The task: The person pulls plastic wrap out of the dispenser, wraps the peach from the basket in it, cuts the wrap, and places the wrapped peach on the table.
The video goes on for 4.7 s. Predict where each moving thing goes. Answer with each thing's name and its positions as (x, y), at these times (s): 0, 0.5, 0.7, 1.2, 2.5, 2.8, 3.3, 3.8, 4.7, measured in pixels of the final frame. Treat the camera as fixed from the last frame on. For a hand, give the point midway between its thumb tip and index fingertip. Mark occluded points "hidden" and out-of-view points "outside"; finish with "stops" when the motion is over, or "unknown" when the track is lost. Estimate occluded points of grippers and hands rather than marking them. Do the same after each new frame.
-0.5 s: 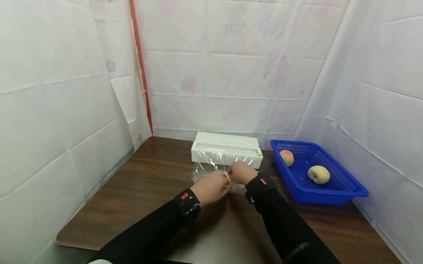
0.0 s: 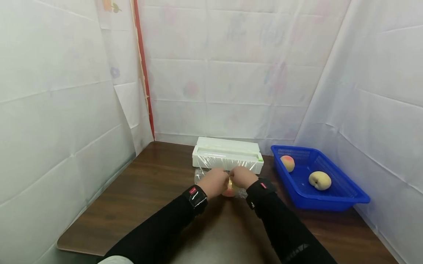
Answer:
yellow-pink peach: (229, 187) (228, 183) (228, 182) (228, 177) (229, 176) (228, 177) (231, 176) stops
left hand: (218, 184) (219, 186) (219, 184) (220, 182) (223, 181) (222, 180) (222, 179) (222, 175) (223, 174)
right hand: (227, 180) (227, 172) (226, 172) (226, 180) (226, 179) (225, 179) (227, 173) (226, 170) (227, 165)

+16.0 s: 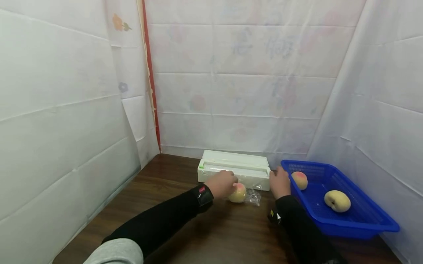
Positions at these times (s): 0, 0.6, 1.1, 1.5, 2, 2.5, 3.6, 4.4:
yellow-pink peach: hidden (237, 193) (236, 201) (236, 221) (237, 222) (237, 217) (231, 203) (239, 200)
clear plastic wrap sheet: hidden (237, 193) (236, 201) (235, 224) (242, 226) (236, 220) (224, 205) (237, 206)

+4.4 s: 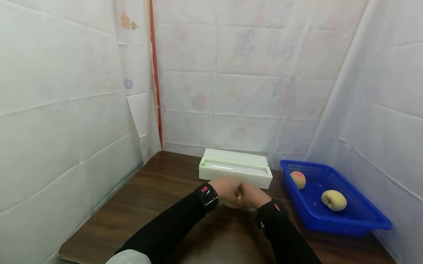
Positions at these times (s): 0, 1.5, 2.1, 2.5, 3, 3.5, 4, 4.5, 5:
yellow-pink peach: (239, 197) (242, 173) (243, 168) (242, 165) (243, 157) (245, 153) (235, 153) (234, 150) (239, 162)
clear plastic wrap sheet: (237, 202) (250, 172) (249, 167) (247, 166) (246, 162) (247, 158) (241, 159) (253, 155) (255, 161)
left hand: (233, 198) (239, 175) (240, 168) (240, 164) (239, 158) (238, 153) (236, 150) (233, 149) (235, 162)
right hand: (227, 201) (245, 170) (248, 166) (245, 167) (243, 165) (246, 161) (243, 163) (271, 157) (262, 163)

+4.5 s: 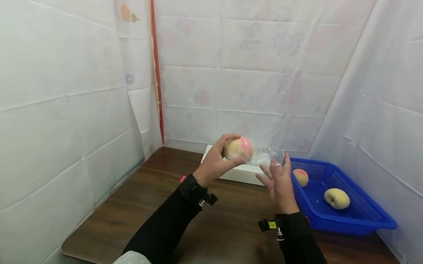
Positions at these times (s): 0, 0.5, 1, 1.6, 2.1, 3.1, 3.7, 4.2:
yellow-pink peach: (239, 150) (243, 162) (247, 173) (245, 159) (247, 158) (249, 165) stops
clear plastic wrap sheet: (258, 155) (259, 161) (252, 170) (250, 159) (250, 160) (250, 167) stops
left hand: (237, 149) (239, 162) (245, 172) (241, 155) (240, 152) (248, 156) (243, 151) (242, 154)
right hand: (275, 158) (266, 163) (252, 168) (247, 170) (245, 171) (243, 160) (248, 153) (245, 156)

